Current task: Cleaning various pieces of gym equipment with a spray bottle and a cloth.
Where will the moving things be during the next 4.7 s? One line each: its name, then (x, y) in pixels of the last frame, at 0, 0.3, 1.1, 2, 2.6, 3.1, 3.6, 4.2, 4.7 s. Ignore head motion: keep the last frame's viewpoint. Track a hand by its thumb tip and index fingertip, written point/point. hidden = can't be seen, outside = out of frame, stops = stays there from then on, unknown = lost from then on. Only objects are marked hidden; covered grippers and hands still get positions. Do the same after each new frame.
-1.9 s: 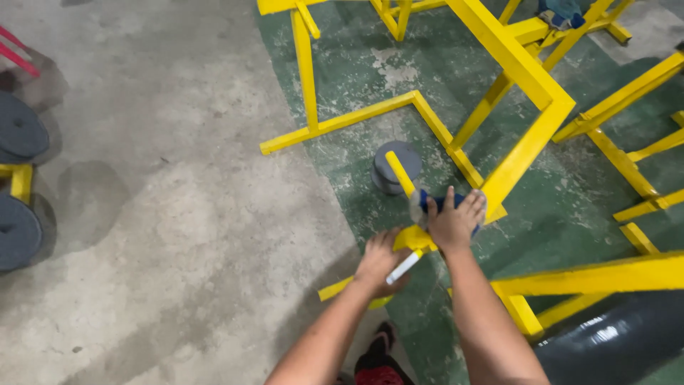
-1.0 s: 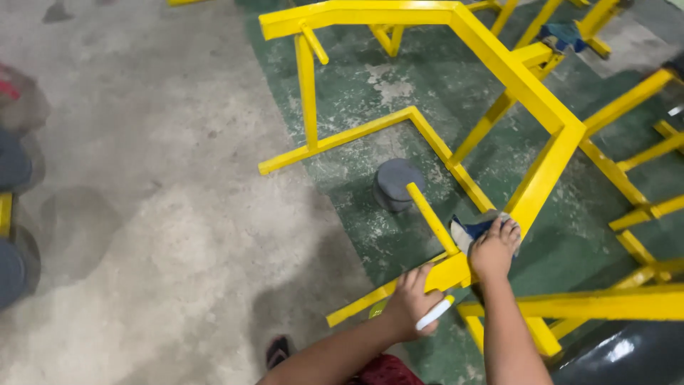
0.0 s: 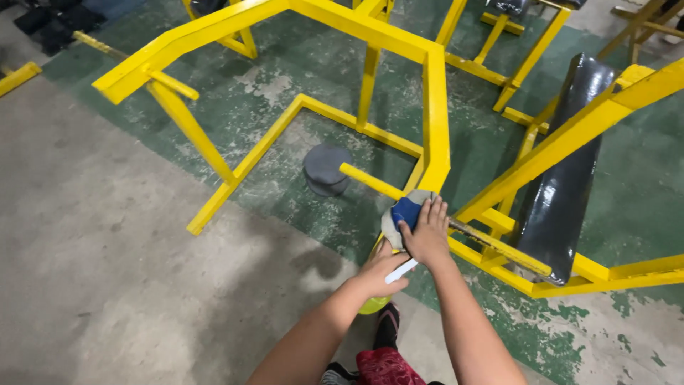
yellow spray bottle with white trigger head: (387, 289) (393, 274) (390, 279) (331, 252) (357, 198) (357, 193) (356, 198) (358, 203) (351, 196)
blue and gray cleaning cloth: (409, 216) (418, 186) (414, 193) (408, 218) (424, 173) (430, 149) (419, 186) (414, 231) (417, 209)
left hand: (405, 285)/(411, 267) (403, 277)/(413, 260) (401, 277)/(408, 265) (350, 239)/(357, 228) (369, 199)/(377, 185) (370, 192)/(378, 175) (367, 201)/(377, 187) (370, 204)/(384, 186) (367, 200)/(377, 187)
right hand: (402, 221)/(431, 199) (408, 186)/(438, 164) (407, 194)/(427, 171) (388, 225)/(412, 198) (414, 175)/(441, 151) (421, 155)/(448, 133) (407, 198)/(431, 175) (397, 233)/(432, 232) (401, 207)/(432, 200)

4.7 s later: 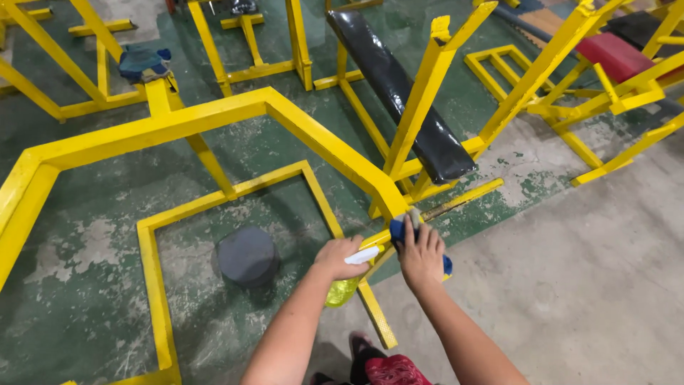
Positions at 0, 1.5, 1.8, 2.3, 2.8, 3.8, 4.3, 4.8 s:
yellow spray bottle with white trigger head: (349, 275) (352, 272) (354, 270) (348, 268) (345, 272) (354, 275) (351, 284) (362, 265)
blue and gray cleaning cloth: (410, 232) (362, 173) (378, 189) (416, 248) (417, 253) (414, 247) (413, 253) (390, 264)
left hand: (367, 265)/(357, 245) (363, 264)/(359, 243) (362, 268)/(357, 241) (354, 269)/(355, 235) (353, 276)/(353, 239) (357, 274)/(351, 240) (354, 280)/(350, 253) (361, 264)/(356, 250)
right hand: (397, 242)/(412, 215) (355, 184)/(372, 158) (373, 206)/(388, 174) (407, 265)/(433, 235) (405, 255)/(437, 250) (403, 258)/(431, 234) (404, 264)/(431, 250) unknown

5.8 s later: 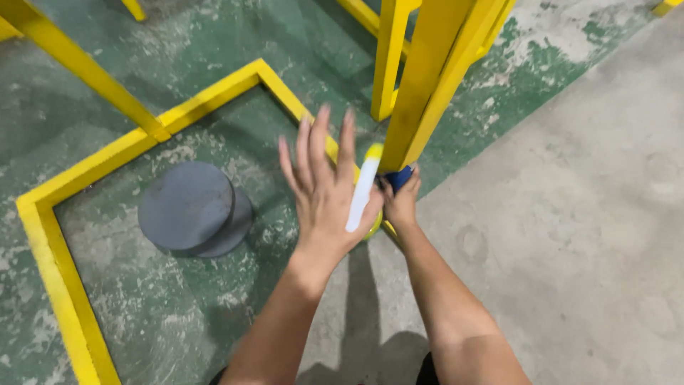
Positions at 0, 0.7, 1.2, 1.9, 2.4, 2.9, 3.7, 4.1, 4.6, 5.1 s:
yellow spray bottle with white trigger head: (366, 198) (334, 266) (326, 274) (344, 260) (381, 201) (439, 111) outside outside outside outside
blue and gray cleaning cloth: (398, 180) (411, 131) (384, 201) (388, 179) (433, 82) (481, 8) outside outside outside outside
left hand: (375, 185)/(349, 122) (339, 259)/(336, 236) (332, 273)/(333, 249) (351, 257)/(351, 235) (391, 199)/(388, 168) (472, 96)/(457, 25) outside outside outside outside
right hand: (389, 175)/(421, 158) (392, 126)/(444, 116) (377, 203)/(405, 187) (386, 174)/(418, 158) (421, 75)/(478, 42) outside outside outside outside outside

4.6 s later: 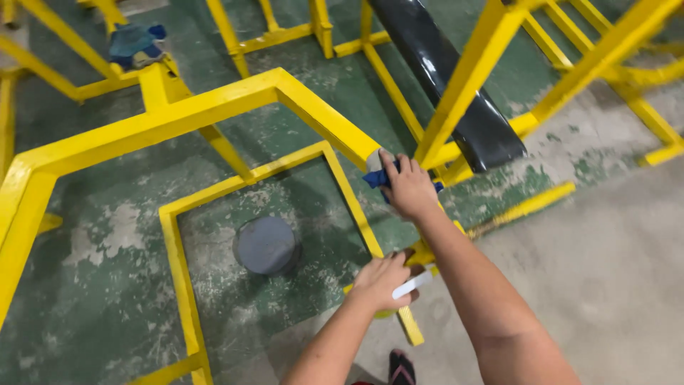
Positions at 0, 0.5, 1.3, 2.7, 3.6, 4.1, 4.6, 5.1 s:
yellow spray bottle with white trigger head: (402, 292) (395, 290) (384, 378) (228, 338) (259, 205) (252, 151) (227, 131) (232, 127)
blue and gray cleaning cloth: (387, 175) (385, 180) (393, 267) (283, 261) (328, 153) (390, 166) (345, 134) (272, 80)
left hand: (412, 294)/(412, 275) (411, 292)/(416, 270) (392, 361)/(387, 345) (237, 323)/(238, 294) (267, 193)/(264, 174) (263, 144)/(267, 120) (241, 124)/(247, 101) (241, 127)/(252, 106)
right hand: (383, 190)/(383, 151) (382, 192)/(378, 157) (383, 264)/(386, 251) (294, 242)/(283, 255) (343, 136)/(327, 133) (383, 184)/(404, 153) (339, 148)/(354, 114) (268, 80)/(281, 63)

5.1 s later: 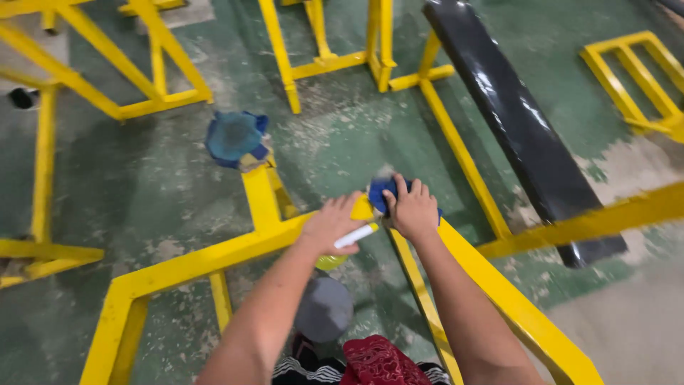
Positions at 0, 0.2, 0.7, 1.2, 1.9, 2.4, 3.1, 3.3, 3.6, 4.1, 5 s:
yellow spray bottle with white trigger head: (343, 248) (341, 249) (343, 247) (344, 249) (254, 296) (243, 288) (241, 286) (239, 283) (240, 285) (242, 282) (249, 284)
blue and gray cleaning cloth: (389, 195) (380, 200) (370, 191) (412, 213) (395, 199) (290, 235) (329, 213) (322, 214) (304, 202) (288, 231) (287, 233)
left hand: (354, 248)/(366, 224) (354, 249)/(364, 226) (355, 248)/(363, 226) (358, 248)/(368, 227) (268, 279)/(267, 263) (256, 284)/(259, 263) (250, 286)/(261, 266) (249, 286)/(262, 264) (251, 284)/(261, 264) (254, 282)/(259, 262) (261, 281)/(259, 261)
right hand: (387, 196)/(400, 175) (378, 186)/(383, 182) (368, 187)/(372, 185) (406, 230)/(402, 202) (380, 203)/(373, 186) (282, 231)/(283, 214) (314, 211)/(320, 220) (306, 209)/(316, 216) (306, 194)/(316, 202) (289, 251)/(282, 227) (291, 252)/(269, 224)

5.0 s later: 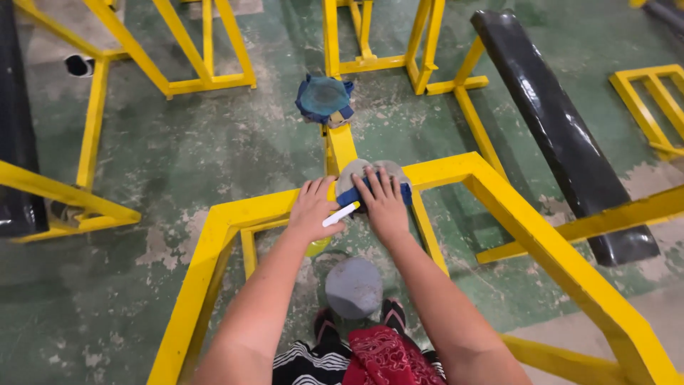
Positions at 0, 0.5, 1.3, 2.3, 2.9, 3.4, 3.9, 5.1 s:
yellow spray bottle with white trigger head: (328, 230) (343, 233) (346, 244) (230, 309) stops
blue and gray cleaning cloth: (369, 186) (433, 177) (366, 188) (291, 204) (233, 217) (229, 225) (300, 197) (235, 214)
left hand: (340, 229)/(338, 211) (358, 225)/(352, 212) (362, 218)/(350, 200) (239, 289)/(226, 266) (239, 296)/(228, 274) stops
right hand: (367, 206)/(356, 175) (428, 191)/(428, 158) (363, 201)/(355, 175) (290, 217)/(278, 185) (215, 215)/(232, 199) (208, 237)/(205, 216) (306, 217)/(287, 179) (234, 235)/(216, 196)

